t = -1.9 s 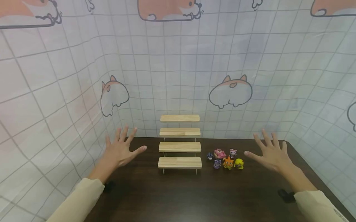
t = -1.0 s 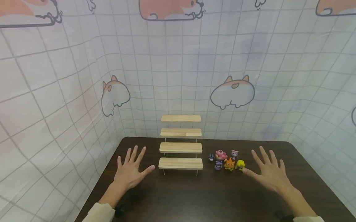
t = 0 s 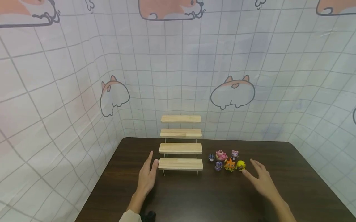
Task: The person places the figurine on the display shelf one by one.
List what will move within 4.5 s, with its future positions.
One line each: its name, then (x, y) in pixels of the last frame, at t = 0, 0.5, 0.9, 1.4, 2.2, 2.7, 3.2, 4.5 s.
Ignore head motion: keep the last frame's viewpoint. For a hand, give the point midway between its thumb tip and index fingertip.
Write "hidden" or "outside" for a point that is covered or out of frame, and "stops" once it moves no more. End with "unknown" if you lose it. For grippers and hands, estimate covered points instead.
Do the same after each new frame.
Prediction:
yellow figurine: (240, 165) (240, 165) (240, 165) (240, 165) (241, 165) (242, 164) (244, 164) (237, 155)
left hand: (155, 153) (155, 154) (158, 158) (160, 158) stops
right hand: (244, 162) (242, 161) (240, 160) (239, 161) (239, 161) (240, 161) (242, 160) (236, 152)

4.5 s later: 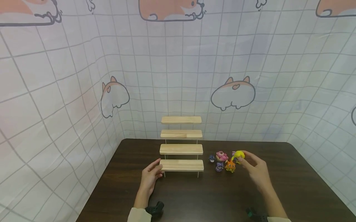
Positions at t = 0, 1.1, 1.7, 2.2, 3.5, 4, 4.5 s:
yellow figurine: (239, 155) (209, 151) (192, 147) (178, 145) (169, 143) stops
right hand: (237, 152) (207, 149) (191, 144) (178, 142) (169, 140) stops

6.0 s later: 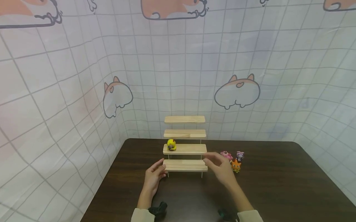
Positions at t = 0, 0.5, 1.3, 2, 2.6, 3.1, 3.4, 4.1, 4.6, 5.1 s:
right hand: (203, 156) (222, 149) (236, 148) (237, 155) (233, 160) (232, 162) (232, 162) (232, 162) (233, 161) (234, 159)

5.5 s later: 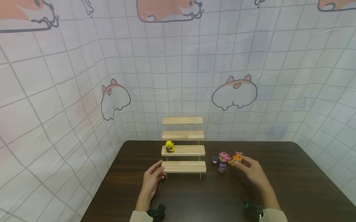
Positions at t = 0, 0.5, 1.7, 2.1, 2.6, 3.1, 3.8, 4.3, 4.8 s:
orange spiky-haired figurine: (236, 159) (234, 156) (213, 158) (202, 162) (192, 165) (187, 157) (186, 149) (185, 147) (185, 146)
right hand: (234, 157) (231, 153) (210, 157) (201, 161) (191, 163) (186, 156) (184, 146) (183, 143) (183, 142)

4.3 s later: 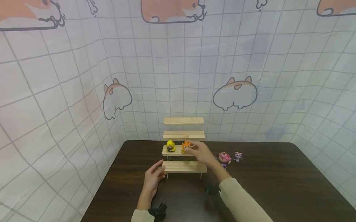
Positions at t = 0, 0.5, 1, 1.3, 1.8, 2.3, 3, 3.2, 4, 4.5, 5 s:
right hand: (184, 143) (184, 141) (184, 141) (184, 141) (184, 141) (192, 143) (223, 148) (232, 148) (241, 152) (239, 152) (236, 151)

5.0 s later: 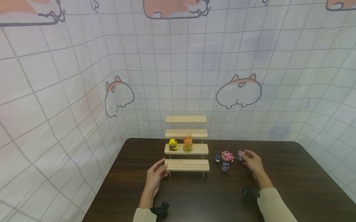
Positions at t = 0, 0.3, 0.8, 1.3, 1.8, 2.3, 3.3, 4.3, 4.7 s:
small pale pink figurine with ears: (241, 155) (241, 155) (241, 155) (242, 154) (242, 155) (240, 152) (232, 147) (211, 144) (205, 145)
right hand: (240, 150) (239, 151) (238, 152) (239, 151) (239, 151) (237, 147) (228, 143) (209, 140) (203, 141)

